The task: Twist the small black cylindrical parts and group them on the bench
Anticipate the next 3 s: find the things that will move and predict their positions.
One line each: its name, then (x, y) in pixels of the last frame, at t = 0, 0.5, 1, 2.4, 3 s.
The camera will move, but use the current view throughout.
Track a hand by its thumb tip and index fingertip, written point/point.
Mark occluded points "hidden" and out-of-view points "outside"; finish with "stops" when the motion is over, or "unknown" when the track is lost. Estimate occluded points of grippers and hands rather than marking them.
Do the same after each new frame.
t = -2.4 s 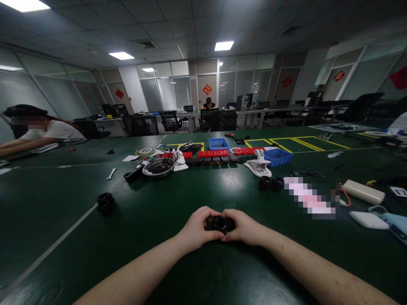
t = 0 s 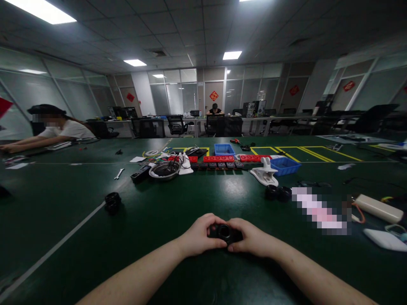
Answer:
black threaded cylindrical part: (224, 233) (224, 232) (223, 229) (220, 230) (215, 223)
black ring nut: (231, 235) (232, 234) (229, 231) (228, 227) (237, 215)
left hand: (225, 246)/(227, 227) (228, 247)/(226, 229) (228, 241)/(222, 226) (224, 244)/(225, 229) (221, 231)/(219, 219)
right hand: (231, 251)/(223, 236) (229, 253)/(229, 237) (222, 244)/(229, 233) (220, 240)/(220, 220) (235, 220)/(237, 207)

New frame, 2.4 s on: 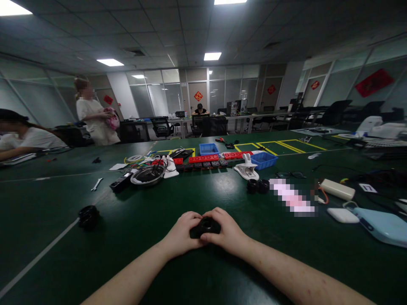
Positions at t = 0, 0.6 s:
black ring nut: (211, 225) (221, 212)
left hand: (208, 243)/(208, 227) (204, 230)/(203, 218)
right hand: (203, 239)/(203, 219) (219, 217)/(220, 205)

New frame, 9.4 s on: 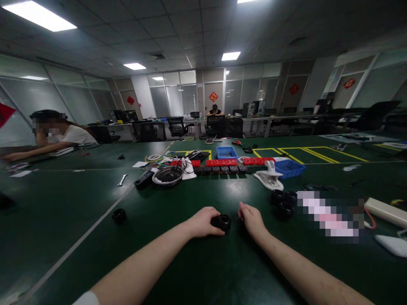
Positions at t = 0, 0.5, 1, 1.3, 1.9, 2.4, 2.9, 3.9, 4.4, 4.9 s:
left hand: (223, 235)/(222, 221) (230, 249)/(230, 214) (229, 234)/(230, 219) (229, 235)/(230, 221) (228, 233)/(223, 221) (229, 235)/(227, 216) (227, 233)/(229, 218) (227, 235)/(230, 222) (229, 237)/(231, 219) (228, 232)/(226, 220)
right hand: (240, 203)/(239, 217) (248, 232)/(234, 211) (235, 241)/(226, 223) (233, 240)/(229, 228) (226, 234)/(231, 226) (229, 238)/(223, 222) (231, 237)/(223, 224) (233, 243)/(225, 224) (232, 243)/(226, 229) (225, 236)/(229, 225)

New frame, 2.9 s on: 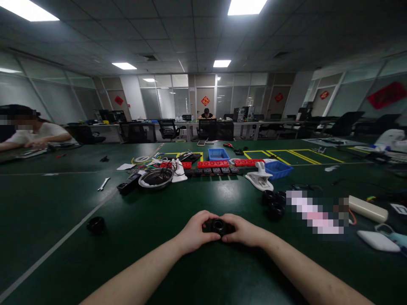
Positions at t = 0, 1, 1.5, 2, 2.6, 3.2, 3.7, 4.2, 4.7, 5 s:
right hand: (224, 242)/(215, 228) (225, 249)/(217, 228) (224, 249)/(218, 234) (216, 241)/(221, 229) (225, 245)/(218, 233) (223, 246)/(223, 233) (217, 246)/(215, 226) (223, 247)/(220, 235) (220, 247)/(223, 233) (217, 244)/(223, 230)

